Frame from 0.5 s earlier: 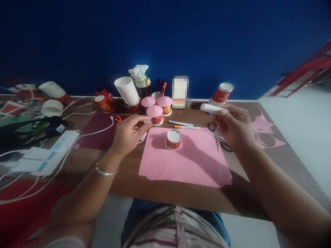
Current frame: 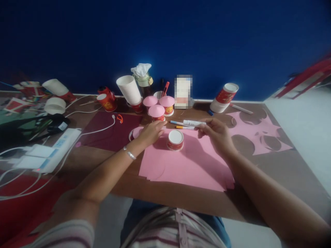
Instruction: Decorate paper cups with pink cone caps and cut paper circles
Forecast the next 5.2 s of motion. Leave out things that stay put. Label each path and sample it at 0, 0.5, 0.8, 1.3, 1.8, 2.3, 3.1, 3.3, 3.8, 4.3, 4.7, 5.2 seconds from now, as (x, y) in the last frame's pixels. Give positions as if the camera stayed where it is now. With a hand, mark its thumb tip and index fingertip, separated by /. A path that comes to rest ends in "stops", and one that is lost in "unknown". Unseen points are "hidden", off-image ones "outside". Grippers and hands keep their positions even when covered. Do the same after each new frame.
white glue tube: (194, 123) (182, 140) (183, 145) (179, 145) (195, 129) (204, 128) (194, 124) (191, 125) (190, 124) (190, 127) (190, 129) (191, 125)
left hand: (163, 129)/(167, 123) (181, 144)/(180, 137) (182, 151)/(181, 143) (182, 150)/(180, 143) (159, 164)/(162, 162) (170, 127)/(173, 124) (183, 147)/(182, 133) (183, 147)/(181, 134) (184, 146)/(182, 133) (183, 147)/(182, 134) (183, 148)/(181, 133) (182, 148)/(182, 137)
right hand: (198, 123)/(199, 125) (187, 143)/(186, 137) (190, 143)/(192, 153) (187, 140)/(189, 153) (204, 124)/(205, 127) (213, 116)/(207, 121) (187, 127)/(188, 126) (183, 127)/(186, 128) (183, 125)/(189, 131) (184, 129)/(187, 131) (183, 131)/(186, 133) (184, 128)/(185, 127)

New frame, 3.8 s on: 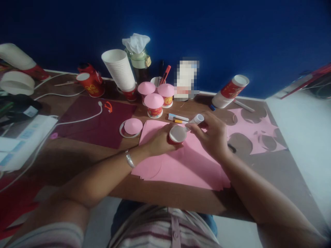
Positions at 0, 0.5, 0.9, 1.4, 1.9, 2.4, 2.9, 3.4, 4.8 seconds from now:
white glue tube: (195, 121) (195, 125) (196, 128) (196, 122) (193, 119) (193, 120) (184, 118) (183, 120) (176, 123)
right hand: (186, 122)/(192, 128) (187, 126)/(190, 129) (187, 129)/(189, 131) (188, 125)/(189, 124) (186, 121)/(189, 124) (185, 121)/(189, 125) (175, 122)/(180, 122) (175, 123)/(177, 122) (168, 130)/(172, 128)

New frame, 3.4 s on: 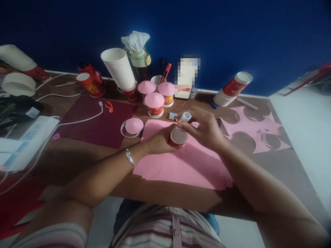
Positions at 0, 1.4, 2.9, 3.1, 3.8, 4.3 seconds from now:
white glue tube: (185, 119) (178, 123) (174, 129) (176, 131) (182, 133) (183, 133)
right hand: (176, 123)/(179, 122) (170, 130)/(173, 128) (165, 135)/(170, 133) (170, 139)/(171, 134) (174, 138)/(177, 136) (175, 141)/(176, 137)

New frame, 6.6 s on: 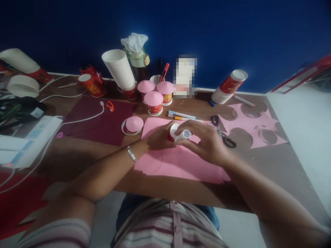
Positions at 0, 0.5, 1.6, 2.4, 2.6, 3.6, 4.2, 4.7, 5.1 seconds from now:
white glue tube: (184, 136) (189, 134) (198, 127) (197, 123) (199, 122) (199, 119) (198, 117) (198, 116) (199, 120)
right hand: (177, 142)/(177, 136) (181, 140)/(182, 135) (188, 134)/(188, 129) (190, 126)/(190, 124) (190, 126)/(192, 124) (191, 120)/(192, 122) (191, 118)/(192, 119) (191, 119)/(192, 120) (190, 124)/(192, 123)

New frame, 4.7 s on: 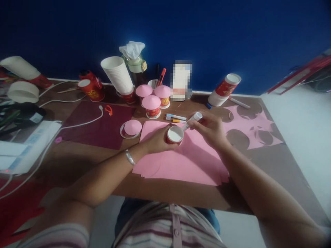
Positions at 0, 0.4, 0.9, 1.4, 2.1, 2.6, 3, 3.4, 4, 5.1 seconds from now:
white glue tube: (194, 119) (194, 123) (194, 117) (176, 118) (172, 124) (171, 125) (183, 117) (186, 117) (180, 119) (198, 112)
short red and white paper cup: (175, 135) (174, 135) (175, 139) (175, 143) stops
left hand: (179, 144)/(180, 134) (178, 145)/(179, 131) (180, 153)/(180, 131) (173, 123)/(172, 120) (171, 126)/(171, 122) (171, 126)/(171, 125) (165, 128)/(163, 120) (163, 123)/(167, 118) (171, 119)/(171, 119) (170, 121)/(175, 120)
right hand: (187, 122)/(189, 123) (186, 127)/(188, 126) (196, 114)/(193, 116) (185, 116)/(179, 121) (176, 128)/(173, 120) (178, 128)/(175, 123) (186, 121)/(186, 119) (191, 118)/(192, 117) (188, 121)/(187, 119) (206, 115)/(203, 112)

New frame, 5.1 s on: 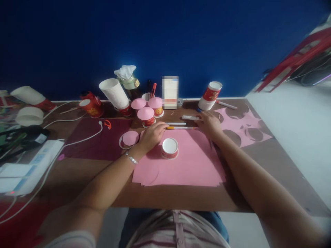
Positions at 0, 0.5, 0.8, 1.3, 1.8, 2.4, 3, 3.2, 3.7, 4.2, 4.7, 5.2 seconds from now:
white paper ring: (128, 141) (128, 141) (128, 141) (128, 141) (128, 141) (128, 141) (128, 141) (128, 141) (128, 141) (128, 141) (127, 140) (124, 134)
left hand: (165, 128)/(169, 127) (148, 135)/(152, 132) (136, 139)/(136, 129) (135, 144)/(135, 131) (134, 141)/(137, 132) (130, 136)/(132, 129) (129, 141)/(129, 133) (129, 141)/(131, 135) (126, 142)/(132, 134) (123, 139)/(125, 136) (129, 148)/(129, 128) (129, 142)/(124, 121)
right hand: (198, 120)/(195, 117) (195, 120)/(192, 116) (186, 126)/(182, 124) (183, 128)/(182, 129) stops

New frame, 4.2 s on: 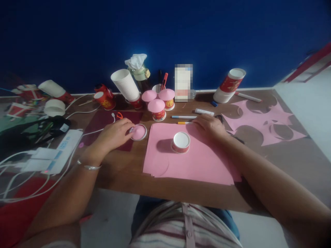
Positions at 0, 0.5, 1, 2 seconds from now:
pink paper cone cap: (138, 132) (138, 131) (142, 127) (149, 135)
white paper ring: (138, 132) (138, 132) (134, 126) hidden
left hand: (134, 131)/(136, 128) (140, 140)/(139, 120) (139, 134)/(134, 112) (137, 135)/(144, 128)

